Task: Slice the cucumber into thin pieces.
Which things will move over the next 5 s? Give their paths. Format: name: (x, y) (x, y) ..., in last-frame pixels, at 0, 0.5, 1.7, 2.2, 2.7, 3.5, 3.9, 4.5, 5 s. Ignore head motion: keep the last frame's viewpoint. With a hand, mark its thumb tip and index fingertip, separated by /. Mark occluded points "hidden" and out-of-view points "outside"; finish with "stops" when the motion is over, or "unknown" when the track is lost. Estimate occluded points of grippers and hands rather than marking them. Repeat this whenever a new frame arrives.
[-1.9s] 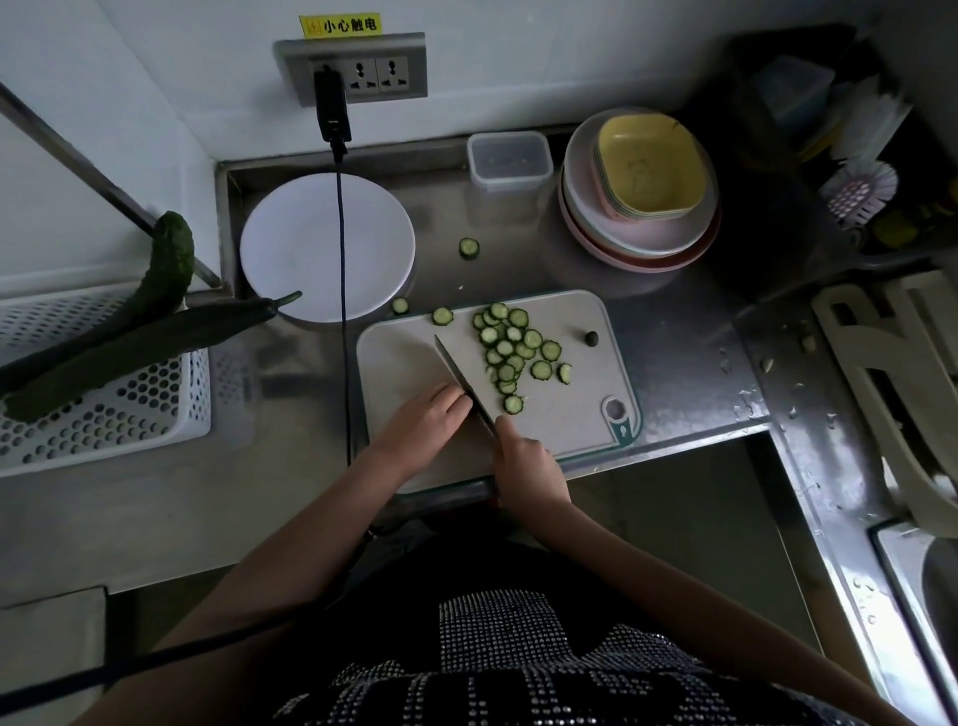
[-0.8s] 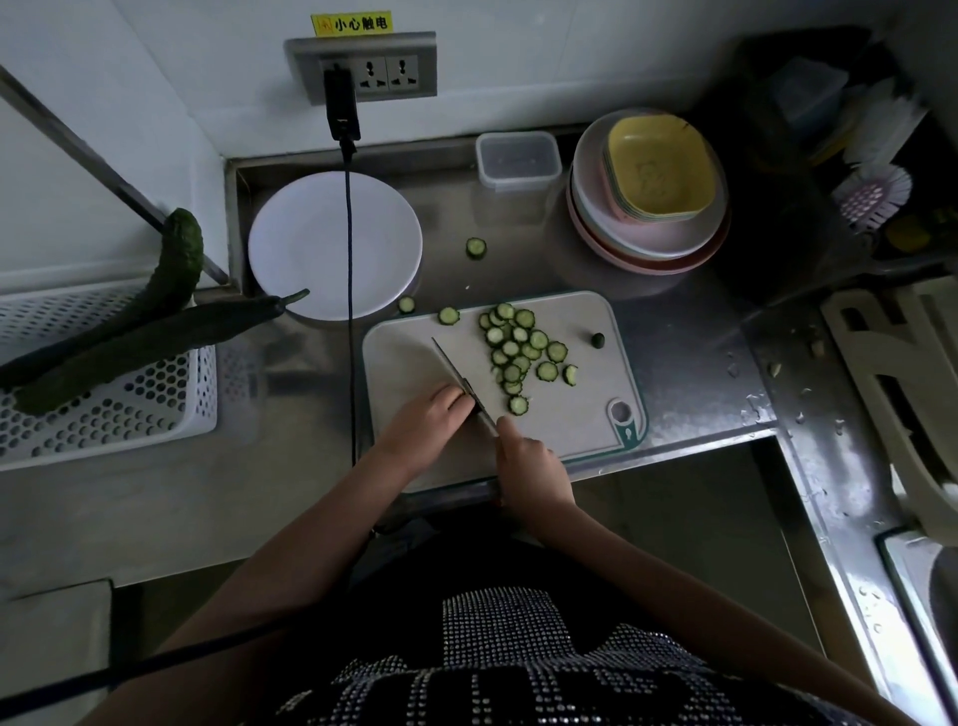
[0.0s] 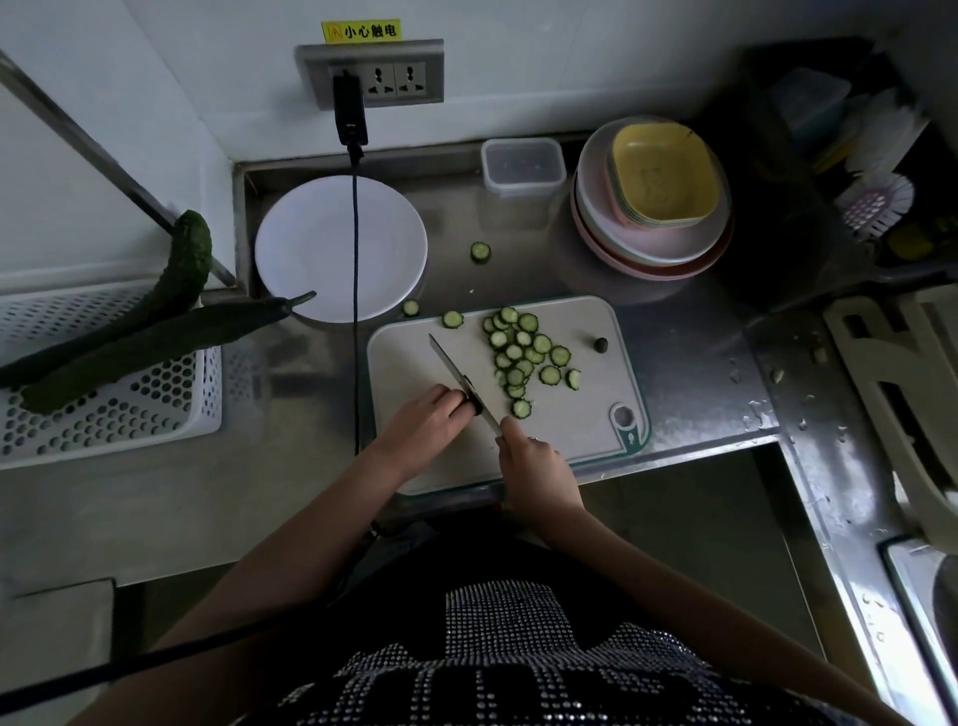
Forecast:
kitchen knife with black handle: (467, 386) (463, 388) (463, 384) (462, 391) (472, 381) (480, 368) (471, 377) (455, 383) (468, 381)
left hand: (443, 431)/(464, 410) (450, 417)/(460, 412) (444, 430)/(458, 410) (436, 434)/(459, 404) (435, 441)/(449, 415) (452, 421)/(458, 403) (439, 430)/(449, 415) (440, 431)/(448, 403) (435, 435)/(443, 411)

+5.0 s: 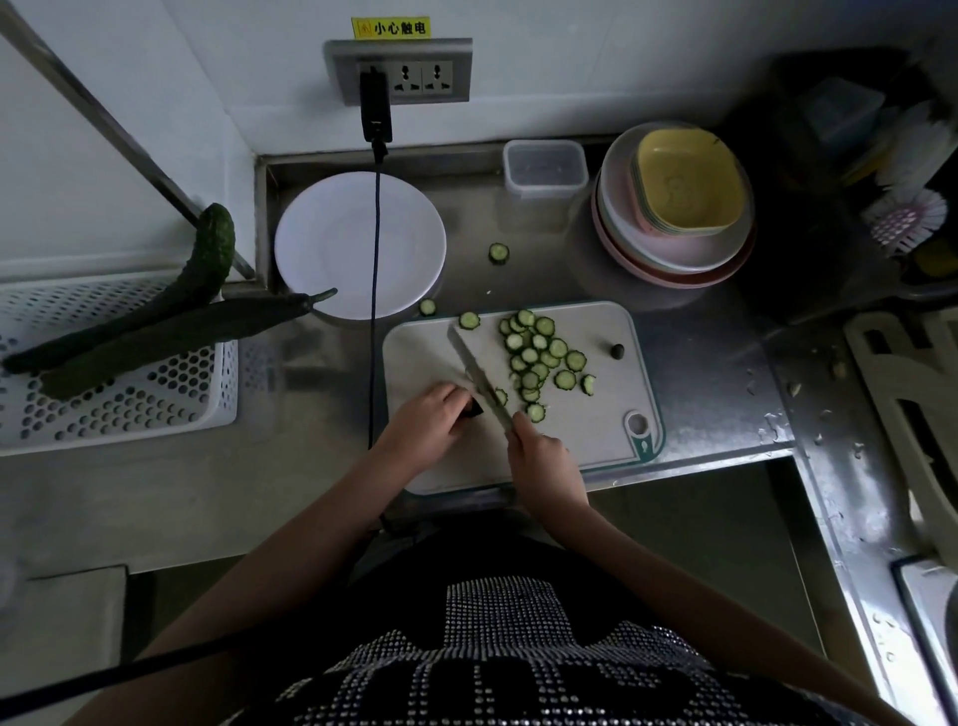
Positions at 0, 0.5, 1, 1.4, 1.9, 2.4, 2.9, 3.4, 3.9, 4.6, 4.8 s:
kitchen knife with black handle: (484, 383) (468, 386) (470, 391) (470, 390) (469, 394) (489, 386) (466, 393) (470, 399) (466, 400) (470, 405) (482, 394)
left hand: (448, 436)/(457, 412) (451, 426)/(454, 420) (459, 421)/(460, 416) (448, 435)/(463, 417) (437, 437)/(457, 416) (430, 437)/(452, 419) (433, 436)/(455, 416) (431, 438)/(454, 419) (431, 434)/(454, 413) (424, 440)/(449, 416) (434, 434)/(451, 416)
right hand: (512, 435)/(515, 438) (501, 440)/(505, 438) (510, 445)/(507, 440) (501, 443)/(507, 445) (506, 448)/(502, 442) (513, 439)/(513, 446) (498, 445)/(502, 447) (505, 452)/(506, 453) (500, 452)/(506, 457) (503, 454)/(508, 459) (512, 450)/(516, 457)

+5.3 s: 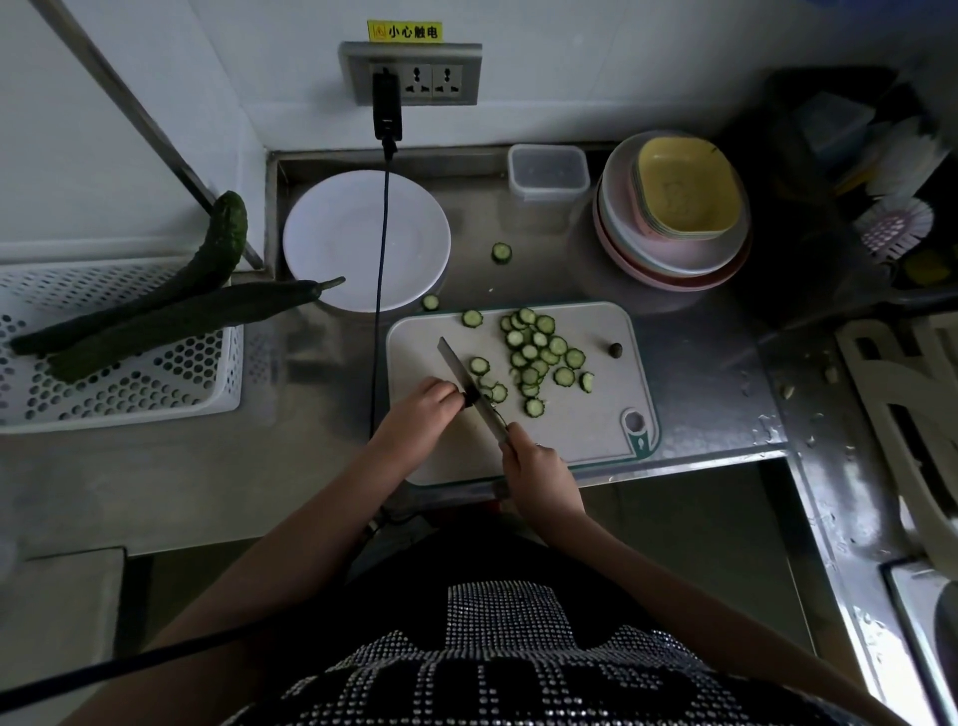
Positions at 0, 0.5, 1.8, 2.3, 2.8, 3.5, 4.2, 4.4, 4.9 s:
kitchen knife with black handle: (474, 391) (468, 394) (531, 365) (566, 383) (581, 394) (580, 391) (483, 382) (469, 384) (479, 375)
short cucumber piece: (467, 398) (463, 398) hidden hidden hidden (468, 414) (430, 414) (419, 424) (438, 412)
left hand: (436, 420)/(453, 404) (434, 423)/(453, 404) (493, 414)/(493, 389) (541, 422)/(545, 385) (536, 380)/(534, 337) (507, 362)/(489, 333) (422, 434)/(423, 415) (414, 441)/(414, 424) (429, 436)/(427, 416)
right hand: (505, 444)/(511, 449) (499, 443)/(505, 447) (558, 407)/(552, 386) (608, 410)/(603, 380) (629, 420)/(625, 388) (641, 425)/(634, 402) (504, 426)/(512, 436) (486, 422)/(490, 430) (499, 424)/(502, 435)

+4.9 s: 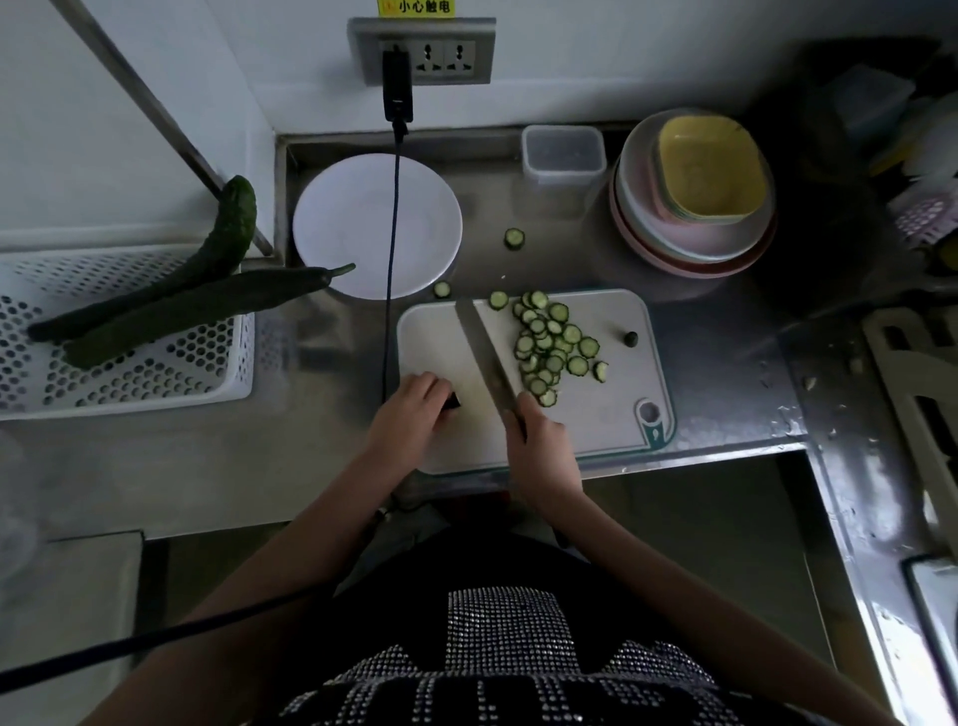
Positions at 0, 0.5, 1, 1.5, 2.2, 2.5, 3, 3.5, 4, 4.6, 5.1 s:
kitchen knife with black handle: (491, 364) (462, 384) (452, 390) (453, 392) (456, 391) (453, 392) (461, 393) (453, 394) (455, 397) (487, 382) (534, 374)
short cucumber piece: (449, 401) (454, 401) (453, 399) (453, 400) (451, 398) (450, 398) (448, 401) (447, 396) (446, 399) (483, 400) (513, 402)
left hand: (441, 425)/(439, 405) (454, 403)/(447, 405) (451, 403)/(447, 400) (441, 409)/(447, 401) (444, 410)/(447, 403) (443, 410)/(446, 406) (440, 411)/(445, 405) (437, 407)/(439, 405) (435, 411)/(440, 405) (431, 421)/(435, 394) (512, 412)/(516, 398)
right hand: (511, 414)/(515, 425) (490, 432)/(496, 438) (485, 434)/(494, 436) (500, 445)/(493, 436) (490, 435)/(497, 436) (488, 438)/(495, 438) (499, 439)/(503, 439) (485, 438)/(494, 442) (494, 441)/(496, 439) (516, 432)/(522, 442) (553, 431)/(557, 444)

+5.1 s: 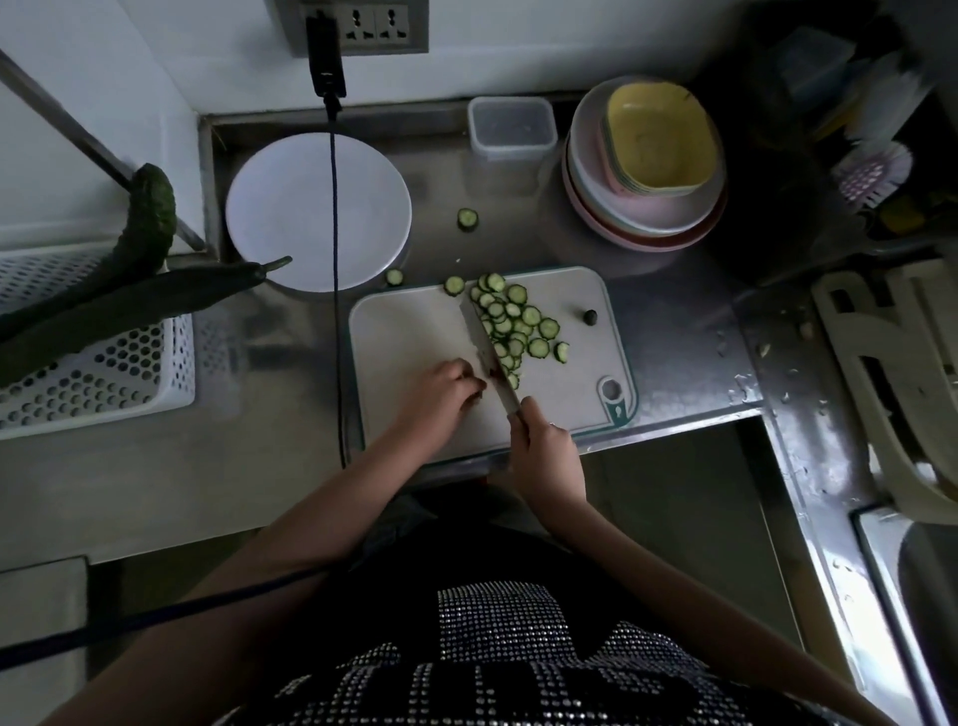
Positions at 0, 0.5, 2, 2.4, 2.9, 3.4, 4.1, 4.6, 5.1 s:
kitchen knife with black handle: (493, 361) (472, 366) (463, 368) (461, 369) (459, 373) (506, 371) (535, 399) (539, 412) (544, 403)
short cucumber piece: (474, 389) (458, 383) (455, 384) (456, 384) (452, 385) (475, 379) (510, 370) (515, 381) (542, 378)
left hand: (474, 400)/(478, 385) (441, 386)/(450, 372) (439, 405)/(449, 386) (444, 399)/(452, 385) (443, 398)/(444, 390) (470, 398)/(477, 379) (506, 393)/(495, 371) (512, 393)/(502, 369) (495, 371)/(486, 346)
right hand: (515, 417)/(520, 429) (497, 417)/(506, 430) (490, 419)/(496, 429) (490, 418)/(498, 429) (492, 421)/(496, 423) (541, 428)/(551, 382) (567, 439)/(575, 399) (569, 453)/(580, 412) (583, 440)/(598, 418)

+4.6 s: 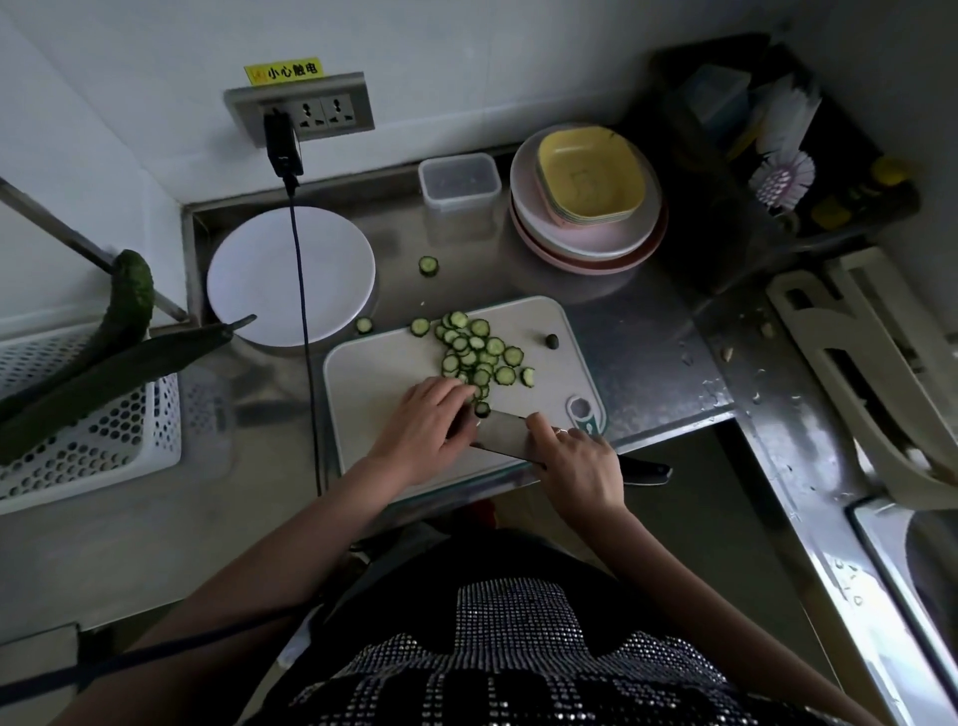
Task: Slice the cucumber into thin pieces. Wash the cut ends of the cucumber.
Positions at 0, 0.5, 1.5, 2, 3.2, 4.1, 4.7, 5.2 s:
kitchen knife with black handle: (506, 436) (509, 426) (574, 393) (551, 380) (569, 377) (548, 351) (511, 342) (504, 345)
short cucumber piece: (482, 409) (508, 402) (560, 389) hidden (505, 352) stops
small cucumber slice: (364, 325) (364, 325) (364, 325) (364, 325) hidden (419, 284) hidden hidden
thick cucumber slice: (428, 265) (428, 265) (428, 265) (428, 265) (428, 265) (428, 265) (436, 272) (443, 278)
left hand: (474, 418)/(467, 398) (455, 399)/(448, 378) (522, 473)/(535, 433) (491, 417)/(521, 375) (363, 331)/(377, 318) (420, 287)/(438, 269) (441, 272)/(426, 249) (436, 268)/(454, 280)
right hand: (542, 473)/(542, 430) (551, 459)/(561, 434) (583, 423)/(586, 430) (563, 412)/(564, 420) (578, 418)/(584, 417) (551, 408)/(562, 395) (521, 384)/(539, 374) (523, 309)/(518, 303)

